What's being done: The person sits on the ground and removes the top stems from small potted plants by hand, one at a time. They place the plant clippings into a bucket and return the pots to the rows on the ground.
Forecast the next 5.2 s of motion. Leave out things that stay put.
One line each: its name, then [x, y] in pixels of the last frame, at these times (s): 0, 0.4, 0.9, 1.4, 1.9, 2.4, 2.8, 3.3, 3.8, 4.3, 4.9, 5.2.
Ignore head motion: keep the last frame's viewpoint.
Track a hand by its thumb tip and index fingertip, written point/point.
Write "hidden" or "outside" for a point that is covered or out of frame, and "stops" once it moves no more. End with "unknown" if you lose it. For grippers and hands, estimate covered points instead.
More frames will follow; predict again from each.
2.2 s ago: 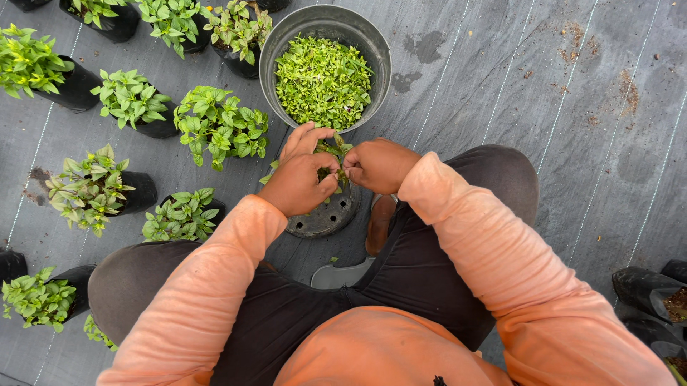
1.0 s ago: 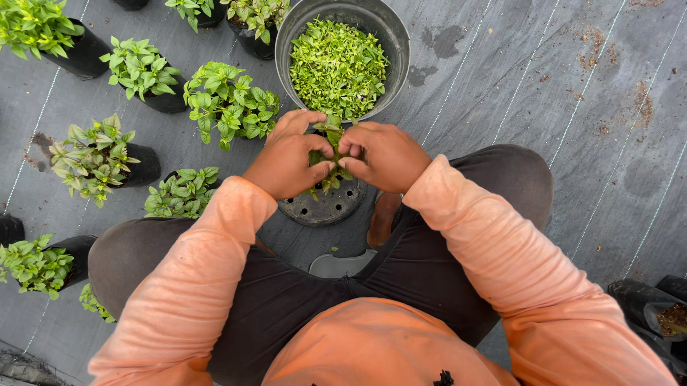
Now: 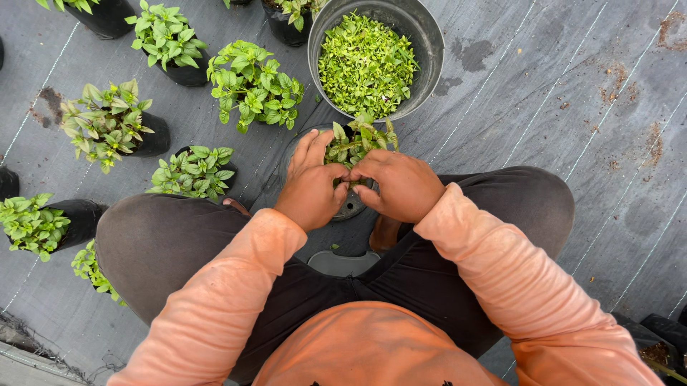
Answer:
left hand: [345, 190]/[348, 186] [346, 191]/[348, 188] [345, 188]/[349, 186] [345, 187]/[351, 183] [344, 184]/[349, 180] [332, 190]/[331, 184] [333, 187]/[334, 190] [332, 184]/[335, 189] [331, 180]/[333, 185] [346, 189]/[344, 189] [336, 184]/[337, 186] [336, 182]/[338, 186]
right hand: [358, 193]/[359, 184] [360, 191]/[365, 187] [359, 187]/[363, 185] [355, 181]/[367, 184] [365, 169]/[370, 174] [350, 192]/[344, 184] [341, 199]/[347, 187] [343, 191]/[352, 196] [351, 179]/[357, 185] [364, 201]/[362, 199] [347, 194]/[353, 194] [352, 191]/[355, 195]

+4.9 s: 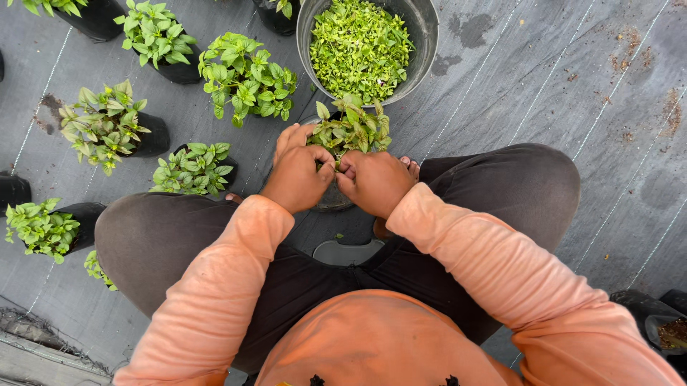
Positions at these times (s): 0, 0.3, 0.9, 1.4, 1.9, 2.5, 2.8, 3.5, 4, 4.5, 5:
right hand: [342, 181]/[348, 180] [346, 177]/[350, 181] [346, 172]/[348, 175] [367, 195]/[372, 198] [352, 154]/[346, 148] [349, 165]/[348, 160] [351, 167]/[351, 163] [348, 167]/[357, 168] [347, 163]/[360, 168] [349, 166]/[361, 171] [349, 165]/[356, 173]

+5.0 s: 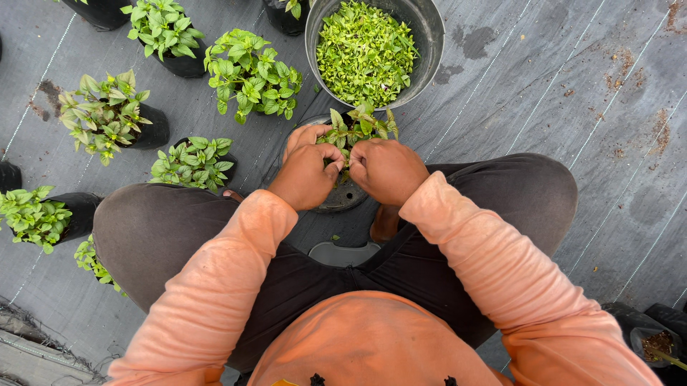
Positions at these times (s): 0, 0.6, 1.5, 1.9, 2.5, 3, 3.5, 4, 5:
small potted plant with green and purplish leaves: [354, 134] [352, 133] [347, 144] [335, 143] [337, 135] [339, 135] [340, 134] [339, 134] [333, 140]
left hand: [339, 166]/[343, 169] [340, 166]/[343, 168] [311, 142]/[317, 140] [305, 157]/[306, 158] [313, 161]/[310, 145] [319, 160]/[319, 148] [322, 158]/[327, 144] [324, 160]/[327, 144] [319, 157]/[318, 135]
right hand: [353, 165]/[360, 175] [352, 165]/[358, 170] [383, 113]/[377, 117] [340, 141]/[331, 135] [336, 161]/[332, 158] [329, 168]/[336, 167] [333, 160]/[343, 161] [331, 160]/[337, 161] [340, 142]/[346, 148]

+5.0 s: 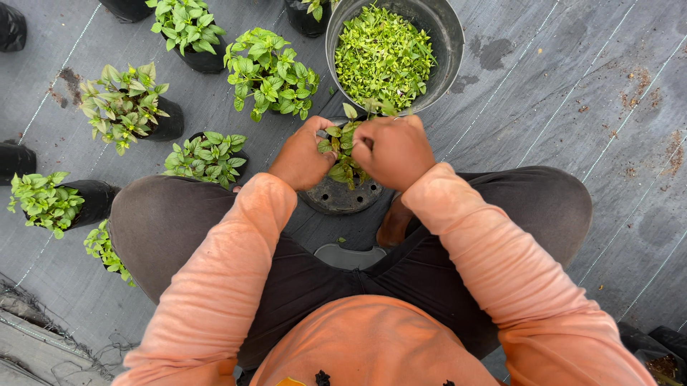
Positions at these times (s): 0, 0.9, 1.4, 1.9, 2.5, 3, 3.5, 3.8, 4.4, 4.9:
small potted plant with green and purplish leaves: [350, 143] [376, 140] [374, 138] [373, 138] [372, 134] [372, 132] [370, 132] [372, 130] stops
left hand: [335, 159]/[334, 137] [375, 166]/[370, 156] [370, 163]/[364, 165] [372, 168]/[369, 171] stops
right hand: [358, 146]/[363, 151] [409, 129]/[405, 123] [382, 166]/[386, 164] [385, 167]/[391, 167] [381, 159]/[384, 162] [377, 167]/[385, 165] [378, 164]/[384, 166] [384, 163]/[385, 165] [380, 170]/[386, 172] [380, 168]/[390, 175]

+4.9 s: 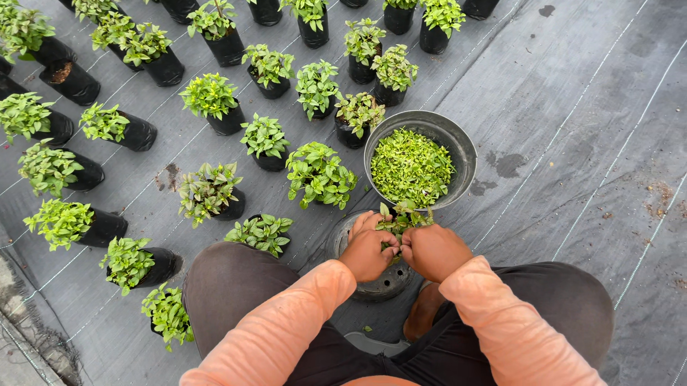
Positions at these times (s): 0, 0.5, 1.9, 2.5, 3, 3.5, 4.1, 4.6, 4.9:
small potted plant with green and purplish leaves: [401, 225] [404, 224] [400, 225] [389, 234] [400, 229] [403, 225] [392, 231] [392, 231] [402, 224]
left hand: [398, 254]/[399, 254] [396, 256]/[400, 256] [395, 249]/[400, 249] [297, 125]/[274, 103] [382, 225]/[388, 230] [393, 256]/[385, 246] [345, 249]/[343, 240] [391, 298]/[387, 298] [415, 244]/[420, 237]
right hand: [405, 252]/[414, 260] [406, 249]/[417, 261] [406, 252]/[410, 255] [409, 249]/[413, 257] [401, 251]/[405, 257] [407, 249]/[414, 257] [462, 219]/[459, 212] [448, 232]/[447, 234] [423, 239]/[420, 237]

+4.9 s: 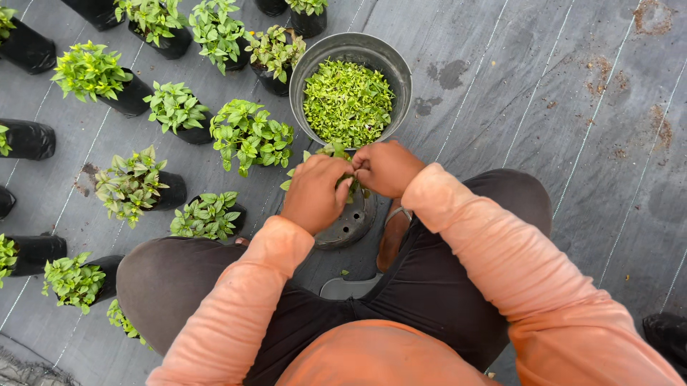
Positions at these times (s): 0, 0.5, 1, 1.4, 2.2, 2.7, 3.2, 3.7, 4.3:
left hand: [349, 189]/[354, 180] [346, 181]/[342, 174] [343, 182]/[342, 185] [335, 179]/[340, 179] stops
right hand: [359, 181]/[357, 179] [359, 185]/[355, 172] [353, 184]/[354, 177] [350, 178]/[356, 177] [348, 180]/[355, 178] [355, 176]/[364, 181] [354, 176]/[359, 183] [356, 176]/[362, 182] [365, 158]/[366, 164]

